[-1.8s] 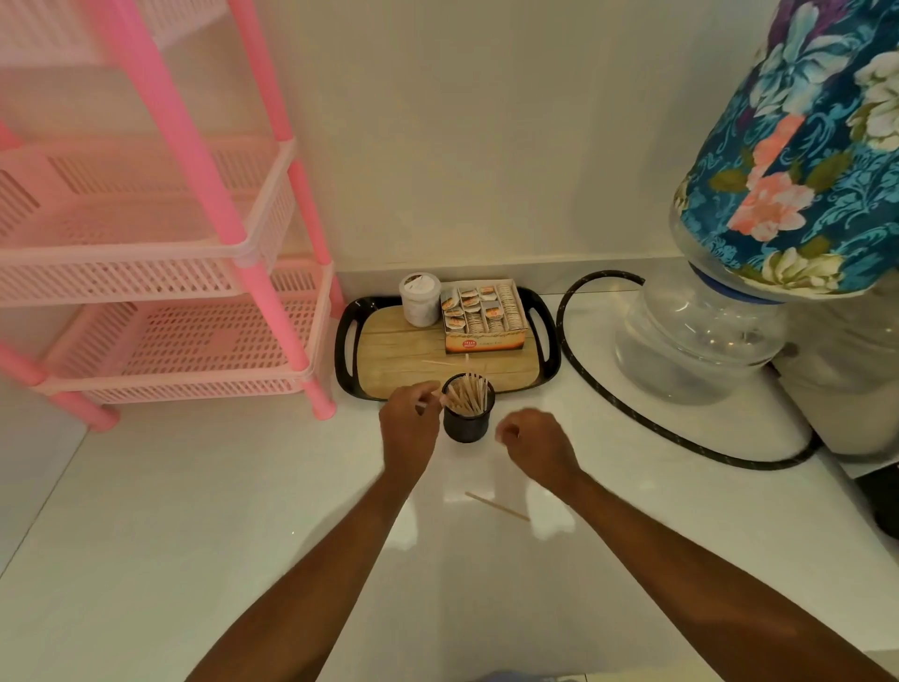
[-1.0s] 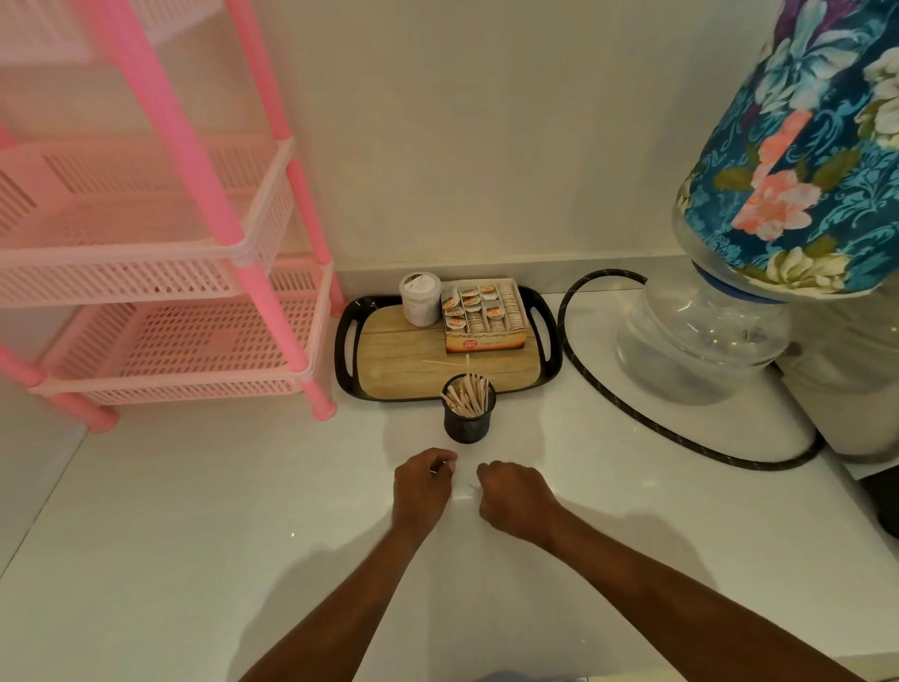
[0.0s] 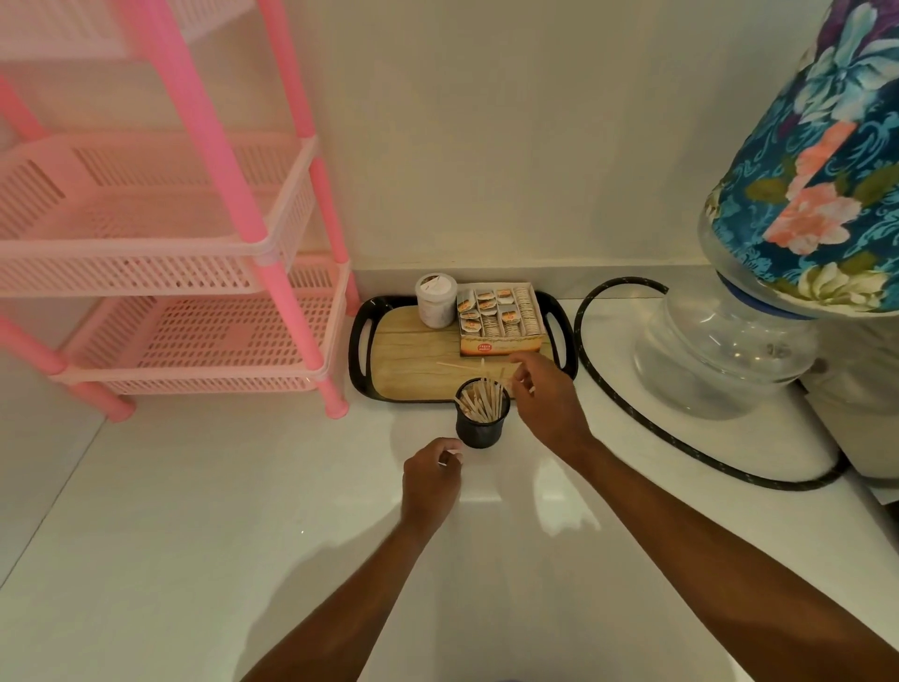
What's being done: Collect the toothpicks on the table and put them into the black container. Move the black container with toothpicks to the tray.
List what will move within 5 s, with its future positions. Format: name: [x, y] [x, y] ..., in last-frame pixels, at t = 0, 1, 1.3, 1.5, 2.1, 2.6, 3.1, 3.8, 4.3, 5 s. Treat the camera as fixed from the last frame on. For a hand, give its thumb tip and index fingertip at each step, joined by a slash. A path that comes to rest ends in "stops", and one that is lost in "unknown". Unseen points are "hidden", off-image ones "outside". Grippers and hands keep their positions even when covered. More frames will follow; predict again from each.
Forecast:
wooden toothpick: [478, 366] [463, 360] [463, 360] [473, 354] [508, 335] [494, 376] hidden hidden hidden hidden
black mesh container with toothpicks: [480, 418] [480, 418] [480, 418] [480, 418] [480, 418] [480, 418] [480, 418] [475, 460] [482, 474] [479, 474]
left hand: [453, 453]/[460, 443] [450, 448]/[451, 436] [445, 450]/[449, 439] [444, 453]/[449, 440] [447, 453]/[449, 440] [451, 455]/[455, 441] [444, 453]/[448, 440] [443, 432]/[463, 432] [472, 443]/[449, 403] [463, 481]/[442, 423]
right hand: [516, 377]/[510, 362] [491, 362]/[493, 372] [493, 364]/[493, 365] [497, 374]/[496, 372] [526, 326]/[517, 323] [499, 367]/[491, 363] [512, 396]/[507, 354] [497, 482]/[497, 450] [516, 503]/[510, 422] [487, 509]/[517, 423]

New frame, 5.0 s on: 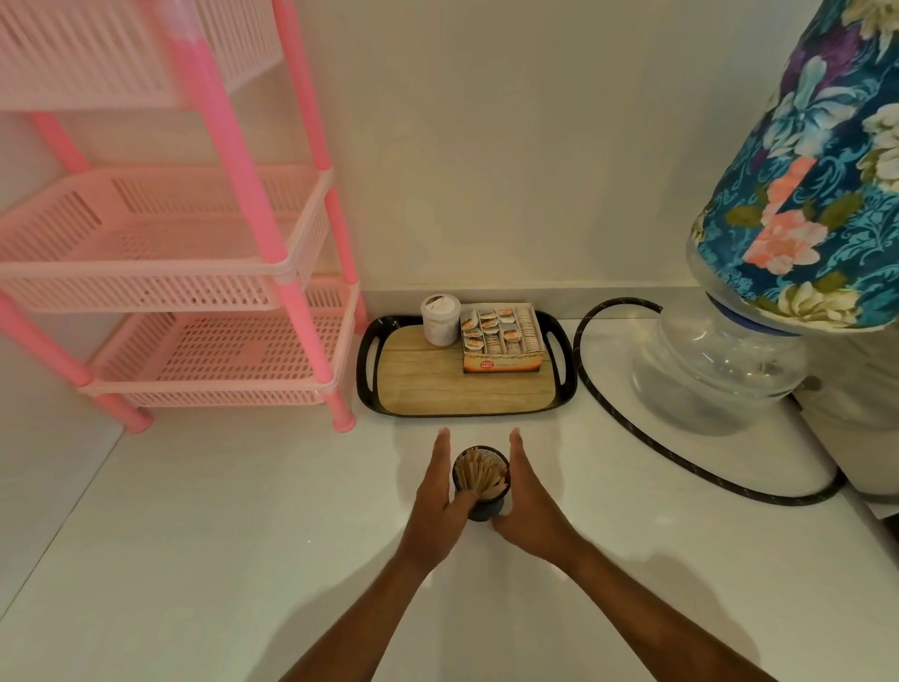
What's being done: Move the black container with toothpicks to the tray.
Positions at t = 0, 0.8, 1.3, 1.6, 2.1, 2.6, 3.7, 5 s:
black mesh container with toothpicks: [480, 485] [481, 490] [479, 502] [489, 489] [498, 497] [497, 497] [480, 488] [417, 351]
left hand: [465, 490]/[444, 434] [427, 460]/[445, 454] [440, 454]/[455, 443] [437, 454]/[453, 449] [481, 499]/[467, 456] [455, 478]/[458, 459] [440, 474]/[461, 471] [398, 338]/[403, 322]
right hand: [488, 518]/[516, 435] [473, 521]/[475, 454] [467, 538]/[468, 467] [473, 524]/[485, 455] [487, 532]/[490, 466] [488, 536]/[491, 469] [453, 497]/[481, 445] [425, 366]/[428, 327]

